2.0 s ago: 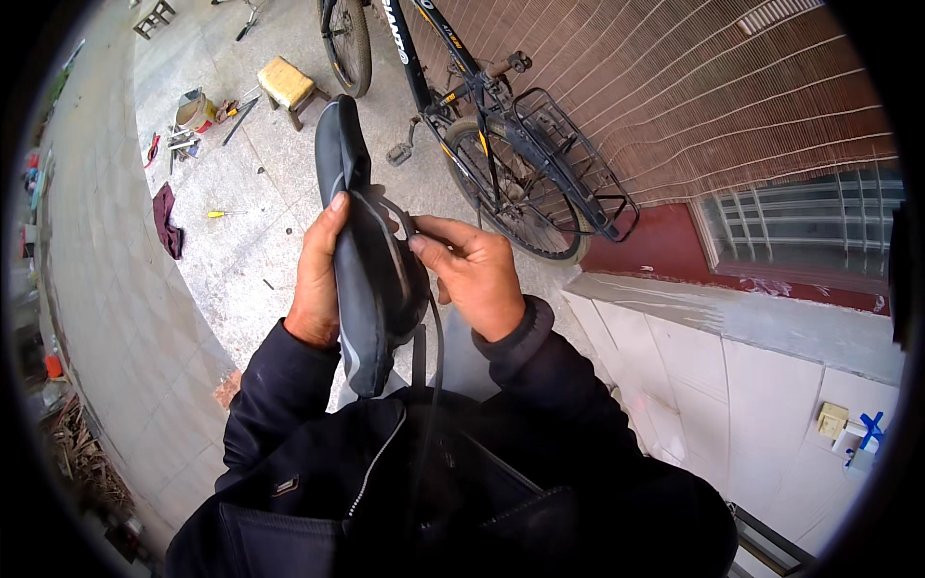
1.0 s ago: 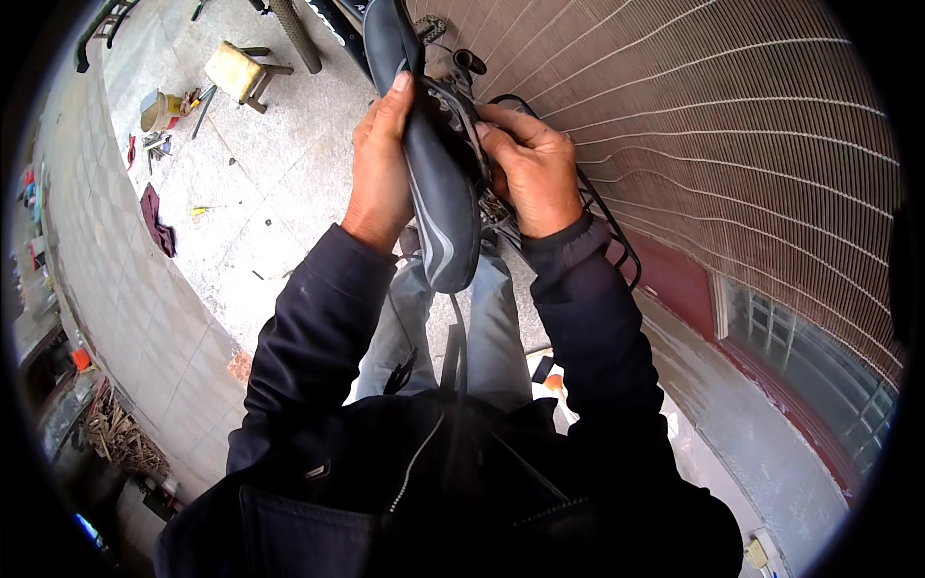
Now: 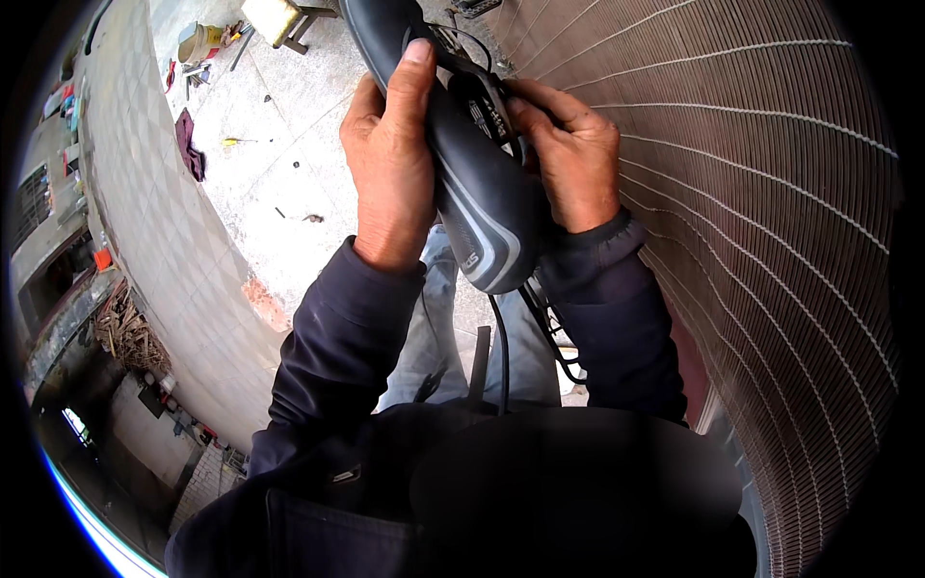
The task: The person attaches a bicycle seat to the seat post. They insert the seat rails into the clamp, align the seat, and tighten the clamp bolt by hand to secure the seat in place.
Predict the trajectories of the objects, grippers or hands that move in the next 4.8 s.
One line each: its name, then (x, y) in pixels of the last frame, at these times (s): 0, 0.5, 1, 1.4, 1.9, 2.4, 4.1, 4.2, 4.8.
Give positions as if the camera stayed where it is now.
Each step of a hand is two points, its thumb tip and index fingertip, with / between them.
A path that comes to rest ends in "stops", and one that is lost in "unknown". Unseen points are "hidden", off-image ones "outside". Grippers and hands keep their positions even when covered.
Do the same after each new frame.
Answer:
black bicycle saddle: (455, 144) (464, 152) (455, 139) (458, 145) (447, 121) (431, 134) (426, 97) stops
round metal seat clamp piece: (506, 98) (491, 94) (483, 100) (481, 98) (481, 98) (486, 108) stops
left hand: (418, 51)/(431, 74) (449, 45)/(415, 76) (420, 39)/(409, 76) (383, 51)/(398, 80) (383, 43)/(389, 55) (382, 76)/(381, 77) (424, 76)/(392, 81) (421, 78)/(392, 82) (439, 70)/(408, 85)
right hand: (515, 106)/(508, 87) (509, 104)/(498, 85) (498, 111)/(490, 94) (497, 110)/(490, 92) (498, 109)/(490, 92) (499, 117)/(492, 99) (501, 136)/(492, 97) stops

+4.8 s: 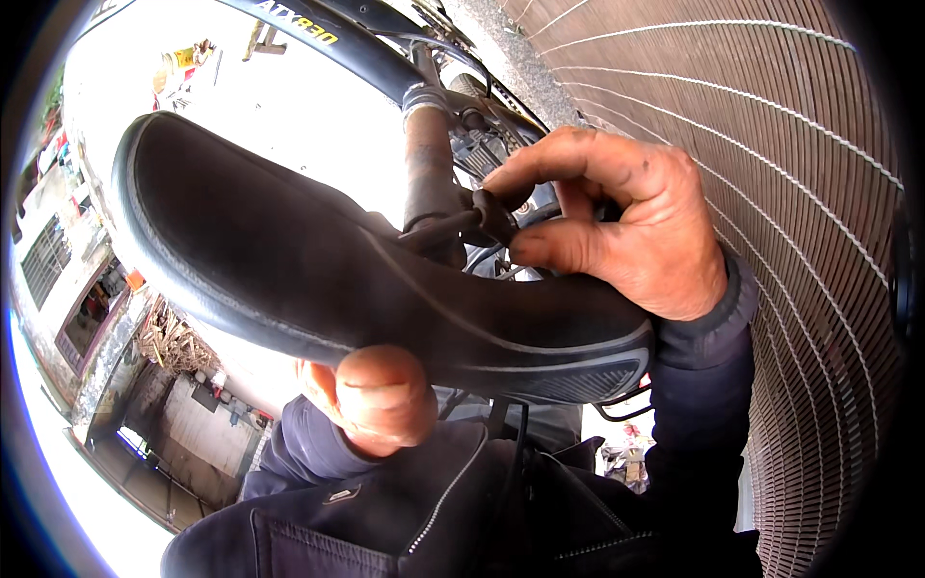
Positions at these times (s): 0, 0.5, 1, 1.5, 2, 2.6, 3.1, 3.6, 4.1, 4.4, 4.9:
black bicycle saddle: (376, 286) (389, 284) (383, 286) (372, 297) (380, 292) (380, 298) (382, 297) (387, 292) (390, 282) (396, 283) (383, 279)
left hand: (357, 384)/(361, 194) (344, 386)/(361, 212) (336, 364)/(354, 218) (353, 394)/(360, 231) (382, 382)/(343, 219) (326, 425)/(340, 217) (358, 399)/(349, 219) (365, 339)/(389, 230) (474, 341)/(394, 205) (476, 357)/(393, 202) (449, 366)/(405, 232)
right hand: (511, 269)/(498, 183) (514, 264)/(491, 195) (505, 258)/(479, 183) (513, 257)/(480, 186) (514, 249)/(476, 184) (506, 270)/(482, 189) (509, 261)/(478, 186) (506, 253)/(476, 188) (512, 249)/(479, 189) (511, 234)/(476, 182) (509, 234)/(474, 182)

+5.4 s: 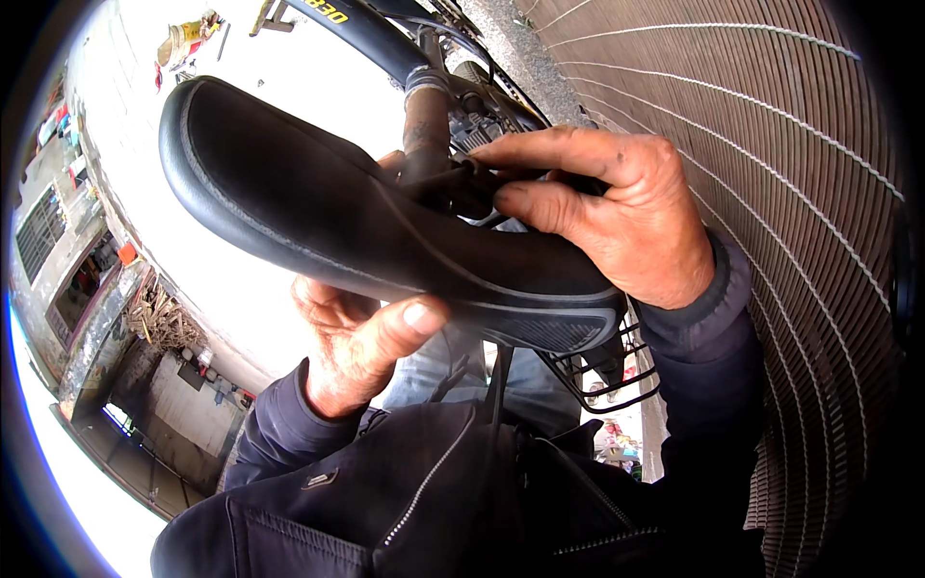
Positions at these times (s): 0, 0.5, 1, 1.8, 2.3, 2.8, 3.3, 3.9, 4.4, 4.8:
black bicycle saddle: (383, 228) (389, 236) (384, 231) (389, 250) (405, 266) (402, 253) (402, 257) (399, 276) (396, 279) (399, 270)
round metal seat clamp piece: (476, 184) (487, 189) (493, 182) (527, 203) (541, 220) (535, 205) (571, 189) (559, 213) (558, 212) (562, 201)
left hand: (440, 318)/(393, 189) (444, 329)/(413, 237) (465, 324)/(384, 166) (442, 363)/(419, 195) (438, 380)/(428, 207) (449, 377)/(431, 189) (405, 365)/(400, 203) (400, 380)/(388, 219) (397, 373)/(388, 219) (393, 376)/(406, 202)
right hand: (508, 204)/(477, 157) (516, 199)/(486, 158) (521, 195)/(493, 155) (546, 239)/(537, 175) (560, 258)/(548, 187) (563, 238)/(532, 163) (595, 225)/(558, 155) (583, 233)/(554, 178) (583, 229)/(553, 171) (597, 215)/(560, 165)

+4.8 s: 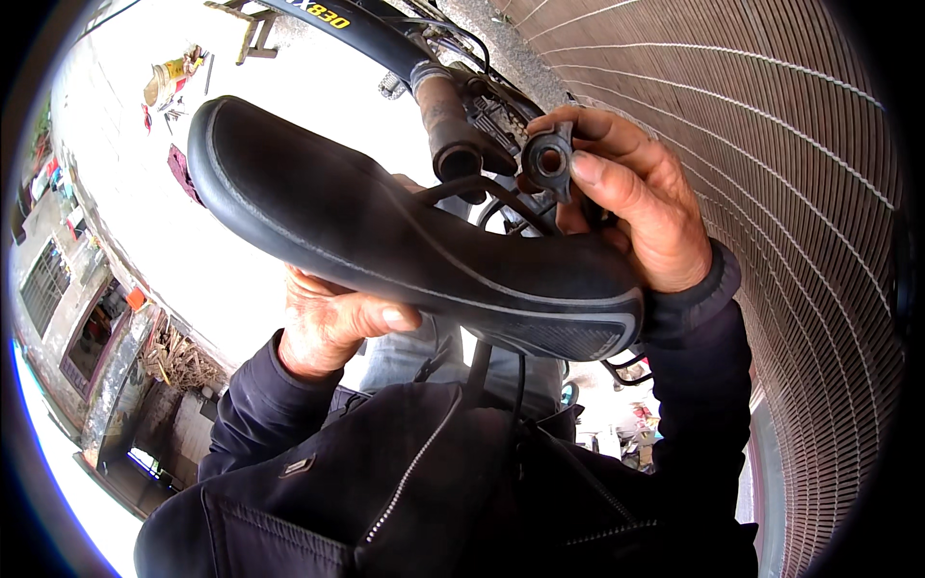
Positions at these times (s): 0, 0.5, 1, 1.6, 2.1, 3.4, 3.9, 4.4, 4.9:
black bicycle saddle: (402, 243) (395, 281) (407, 304) (397, 280) (374, 271) (424, 293) (411, 292) stops
round metal seat clamp piece: (548, 159) (554, 169) (570, 201) (526, 196) (525, 187) (535, 169) (541, 174) (560, 172) (550, 170)
left hand: (406, 338)/(403, 186) (392, 368)/(379, 216) (395, 362)/(377, 258) (349, 303)/(352, 247) (325, 289)/(337, 237) (353, 328)/(367, 246) (365, 310)/(367, 260) (374, 314)/(381, 260) (370, 321)/(377, 268)
right hand: (582, 164)/(541, 128) (592, 162)/(547, 133) (595, 178)/(567, 172) (534, 121)/(496, 154) (552, 110)/(502, 152) (553, 181)/(524, 159) (566, 174)/(531, 161) (602, 180)/(557, 175) (577, 186)/(553, 158)

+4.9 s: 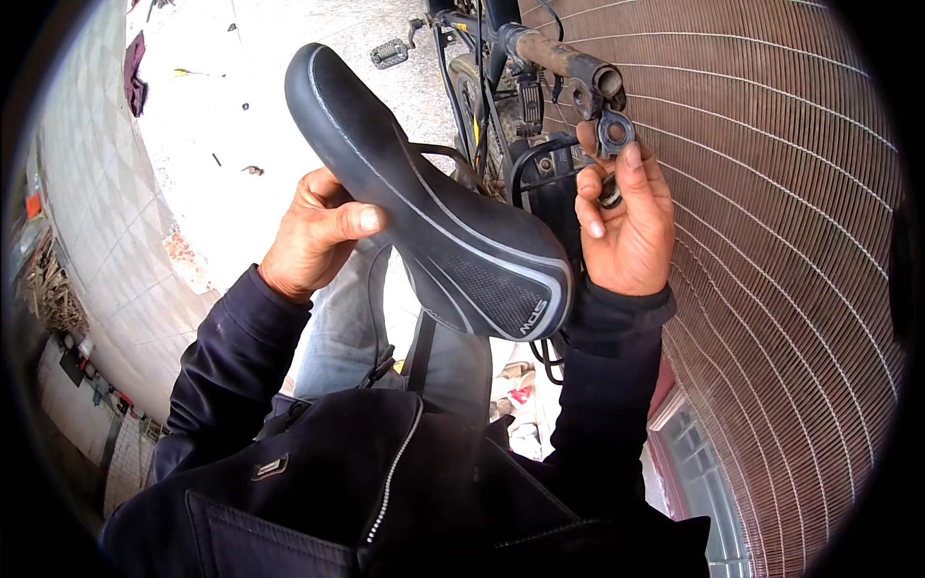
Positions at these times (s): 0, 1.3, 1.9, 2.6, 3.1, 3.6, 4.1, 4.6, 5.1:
black bicycle saddle: (425, 207) (431, 196) (443, 192) (453, 188) (437, 179) (444, 180) (444, 177) (454, 166) (459, 167)
round metal seat clamp piece: (614, 133) (623, 125) (610, 128) (603, 142) (606, 120) (609, 114) (618, 110) (623, 110) (623, 117)
left hand: (375, 220)/(394, 169) (394, 218)/(408, 166) (401, 210)/(414, 162) (406, 202)/(421, 152) (397, 189)/(406, 142) (401, 191)/(414, 147) (404, 191)/(417, 146) (409, 183)/(421, 136) (404, 185)/(425, 127)
right hand: (636, 148)/(614, 127) (663, 133)/(623, 127) (643, 131)/(617, 131) (617, 147)/(620, 133) (599, 126)/(620, 120) (599, 129)/(619, 123) (620, 123)/(632, 118) (634, 119)/(641, 114) (636, 131)/(640, 120)

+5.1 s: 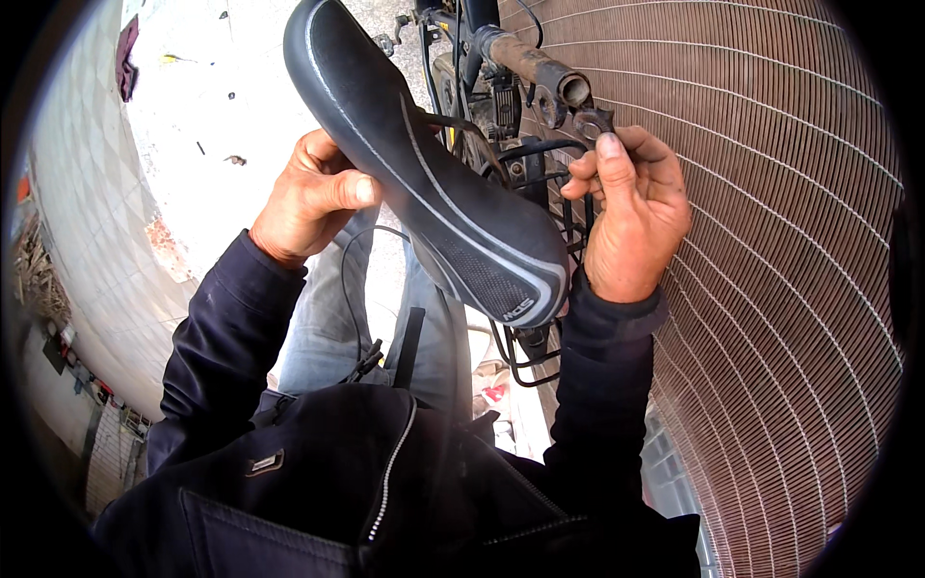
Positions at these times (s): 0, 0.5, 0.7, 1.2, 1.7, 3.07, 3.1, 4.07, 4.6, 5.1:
black bicycle saddle: (422, 173) (418, 205) (403, 208) (299, 309) (192, 414) (147, 505) (147, 503) (151, 494) (168, 490) (180, 475)
round metal seat clamp piece: (594, 127) (581, 159) (583, 178) (512, 303) (263, 520) (197, 562) (196, 561) (190, 570) outside outside
left hand: (367, 192)/(393, 132) (353, 134)/(439, 114) (346, 130)/(442, 113) (208, 188)/(401, 202) (81, 350)/(170, 366) unknown
right hand: (606, 142)/(611, 131) (603, 170)/(601, 161) (617, 187)/(609, 174) (566, 307)/(552, 278) (283, 557)/(276, 527) outside/(198, 577) outside outside/(180, 557) outside outside

